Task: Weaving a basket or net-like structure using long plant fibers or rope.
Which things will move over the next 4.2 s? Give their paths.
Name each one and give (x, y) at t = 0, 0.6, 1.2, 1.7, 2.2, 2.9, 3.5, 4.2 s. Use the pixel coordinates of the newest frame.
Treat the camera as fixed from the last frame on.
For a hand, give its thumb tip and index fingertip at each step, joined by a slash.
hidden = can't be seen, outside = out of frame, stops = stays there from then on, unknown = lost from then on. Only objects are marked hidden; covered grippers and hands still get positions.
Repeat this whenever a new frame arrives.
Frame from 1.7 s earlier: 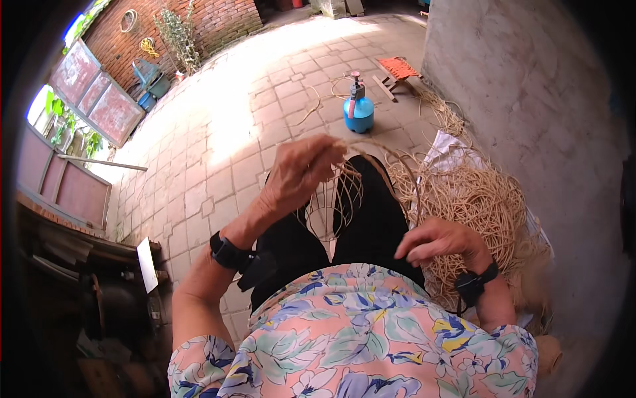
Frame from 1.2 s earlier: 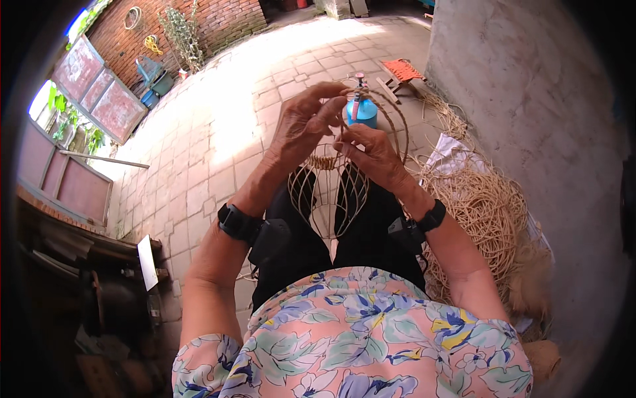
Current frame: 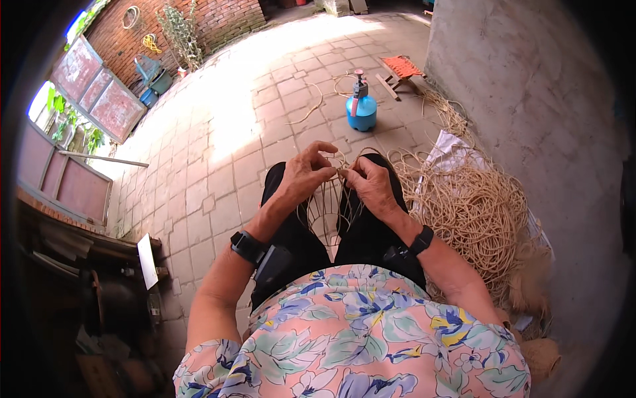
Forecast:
wire basket frame: (330, 199) (327, 202) (324, 204) (319, 207) (321, 202) (321, 206) stops
long twisted fiber rope strand: (343, 172) (339, 179) (226, 191) (231, 220) (269, 225) (317, 207) (339, 181) (298, 204)
left hand: (332, 172)/(333, 152) (330, 165)/(330, 153) (97, 212)/(91, 208) (120, 245)/(118, 245) (304, 188)/(303, 173) (306, 171)/(307, 165) (334, 180)/(331, 173) (332, 182)/(344, 170)
right hand: (343, 171)/(352, 178) (344, 189)/(344, 188) (331, 176)/(331, 182) (330, 172)/(329, 170) (332, 168)/(333, 168) (341, 209)/(339, 204) (347, 184)/(350, 179) (353, 189)/(352, 183)

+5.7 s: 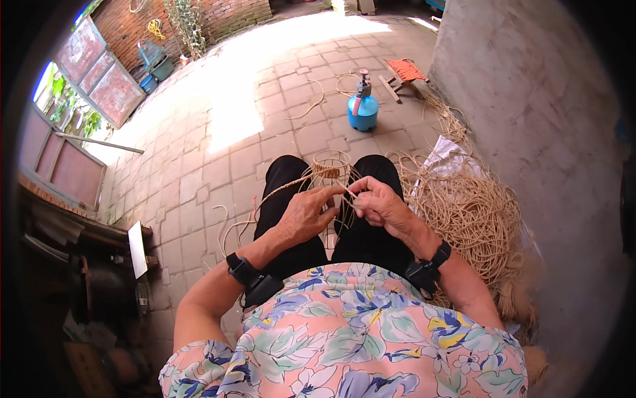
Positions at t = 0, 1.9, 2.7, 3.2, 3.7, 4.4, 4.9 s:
long twisted fiber rope strand: (283, 187) (296, 246) (316, 217) (318, 227) (312, 229) (361, 168) (378, 198)
left hand: (336, 211)/(341, 196) (170, 270)/(165, 269) (333, 172)/(335, 162) (331, 167)/(333, 152) (329, 163)/(329, 152) (331, 171)/(332, 170) (329, 169)/(331, 171)
right hand: (357, 204)/(353, 194) (346, 207)/(346, 213) (360, 164)/(362, 161) (347, 175)/(350, 173) (339, 166)/(338, 163) (378, 171)/(388, 163) (470, 174)/(472, 177)

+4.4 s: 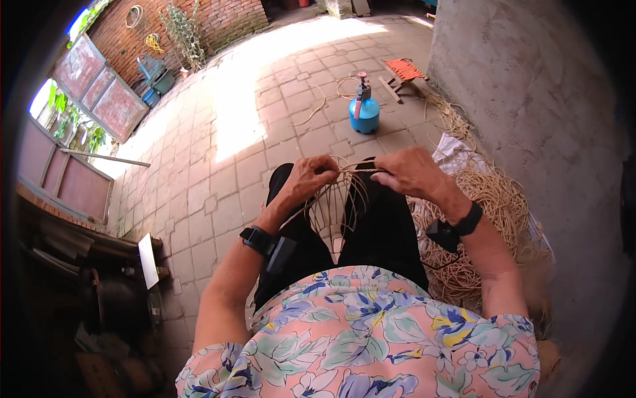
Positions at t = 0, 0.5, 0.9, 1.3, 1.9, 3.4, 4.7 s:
long twisted fiber rope strand: (363, 171) (384, 200) (372, 189) (376, 191) (379, 198) (339, 174) (381, 205)
right hand: (380, 173)/(390, 165) (474, 171)/(476, 173) (356, 170)/(349, 163) (353, 162)/(345, 161) (459, 170)/(463, 165) (342, 172)/(343, 165) (471, 148)/(471, 140)

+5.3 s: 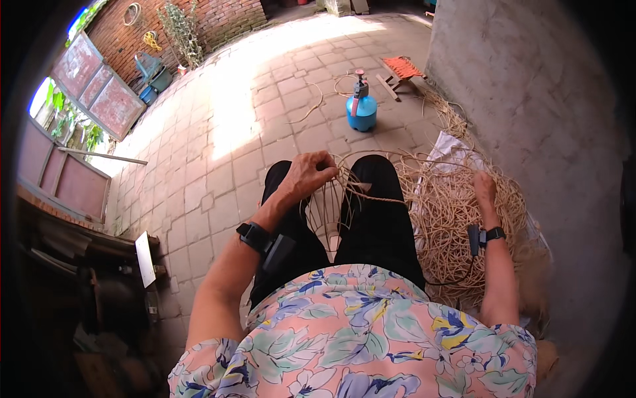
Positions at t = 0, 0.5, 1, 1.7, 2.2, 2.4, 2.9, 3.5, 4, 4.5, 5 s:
long twisted fiber rope strand: (388, 199) (358, 200) (352, 175) (336, 174) (338, 171) (338, 168) (336, 174) (391, 200) (345, 190) (341, 200) (324, 214)
left hand: (330, 172)/(326, 172) (329, 174)/(326, 173) (331, 174)/(327, 172) (326, 170)/(331, 164) (337, 169)/(334, 165) (336, 168)/(334, 166) (338, 166)/(334, 167) (333, 178)/(342, 176) (343, 174)/(341, 168) (333, 155)/(330, 153) (289, 236)/(287, 230)
right hand: (467, 172)/(467, 177) (365, 204)/(364, 187) (366, 177)/(369, 177) (339, 177)/(344, 174) (343, 173)/(346, 170) (345, 170)/(348, 169) (338, 177)/(341, 171) (338, 189)/(337, 185) (347, 202)/(349, 200) (351, 219)/(354, 234) (379, 180)/(364, 194)

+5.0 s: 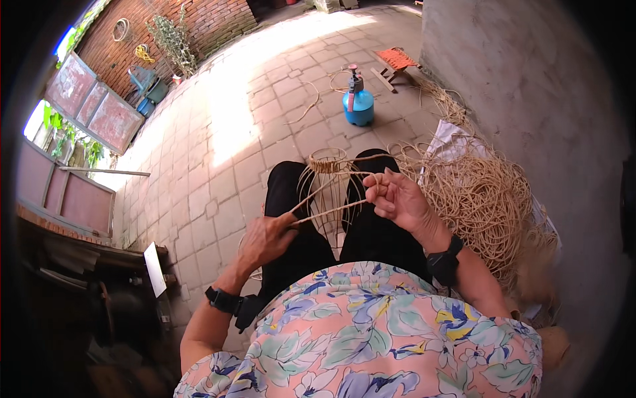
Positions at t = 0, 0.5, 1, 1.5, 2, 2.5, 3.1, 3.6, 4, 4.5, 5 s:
wire basket frame: (329, 189) (329, 189) (329, 189) (329, 189) (329, 194) (331, 196) (330, 201) (328, 197) (327, 203) (333, 201) (325, 197)
long twisted fiber rope strand: (328, 211) (301, 244) (287, 205) (289, 253) (326, 219) (327, 213) (324, 221) (308, 226) (308, 228) (317, 202) (321, 197)
left hand: (294, 235)/(292, 228) (229, 245)/(224, 238) (237, 231)/(239, 239) (186, 295)/(181, 294) (332, 178)/(329, 158) (336, 177)/(331, 169) (330, 170)/(331, 163) (333, 165)/(344, 150) (339, 178)/(347, 158) (343, 152)/(332, 136) (339, 163)/(339, 146)
right hand: (382, 174)/(367, 188) (338, 200)/(332, 213) (349, 195)/(345, 207) (331, 201)/(337, 207) (344, 176)/(346, 183) (360, 169)/(363, 171) (349, 170)/(352, 170) (339, 168)/(344, 168) (339, 174)/(345, 179) (344, 163)/(345, 154) (345, 147)/(345, 139)

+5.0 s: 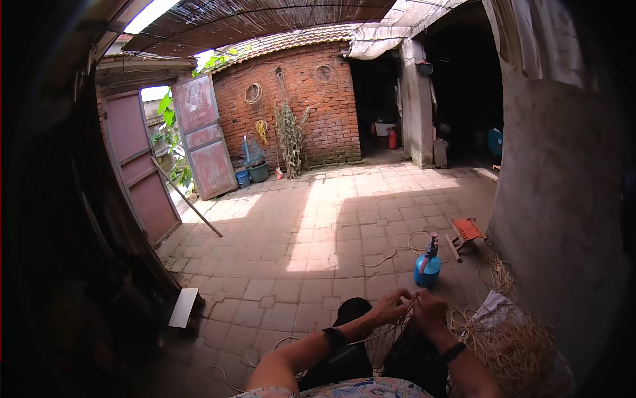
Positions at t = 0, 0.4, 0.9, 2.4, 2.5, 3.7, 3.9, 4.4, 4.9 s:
long twisted fiber rope strand: (383, 332) (401, 311) (318, 305) (375, 288) (375, 291) (404, 312) (398, 315) (371, 324) (408, 322)
left hand: (406, 311)/(409, 300) (405, 308)/(407, 302) (246, 273)/(248, 278) (262, 301)/(259, 299) (295, 305)/(292, 302) (394, 319)/(395, 311) (393, 317)/(395, 312) (381, 294)/(386, 288) (401, 316)/(404, 313)
right hand: (414, 301)/(416, 295) (409, 308)/(407, 302) (390, 327)/(386, 319) (405, 287)/(401, 292) (403, 287)/(398, 293) (416, 322)/(413, 321) (408, 334)/(406, 330) (402, 338)/(400, 330) (413, 327)/(413, 323)

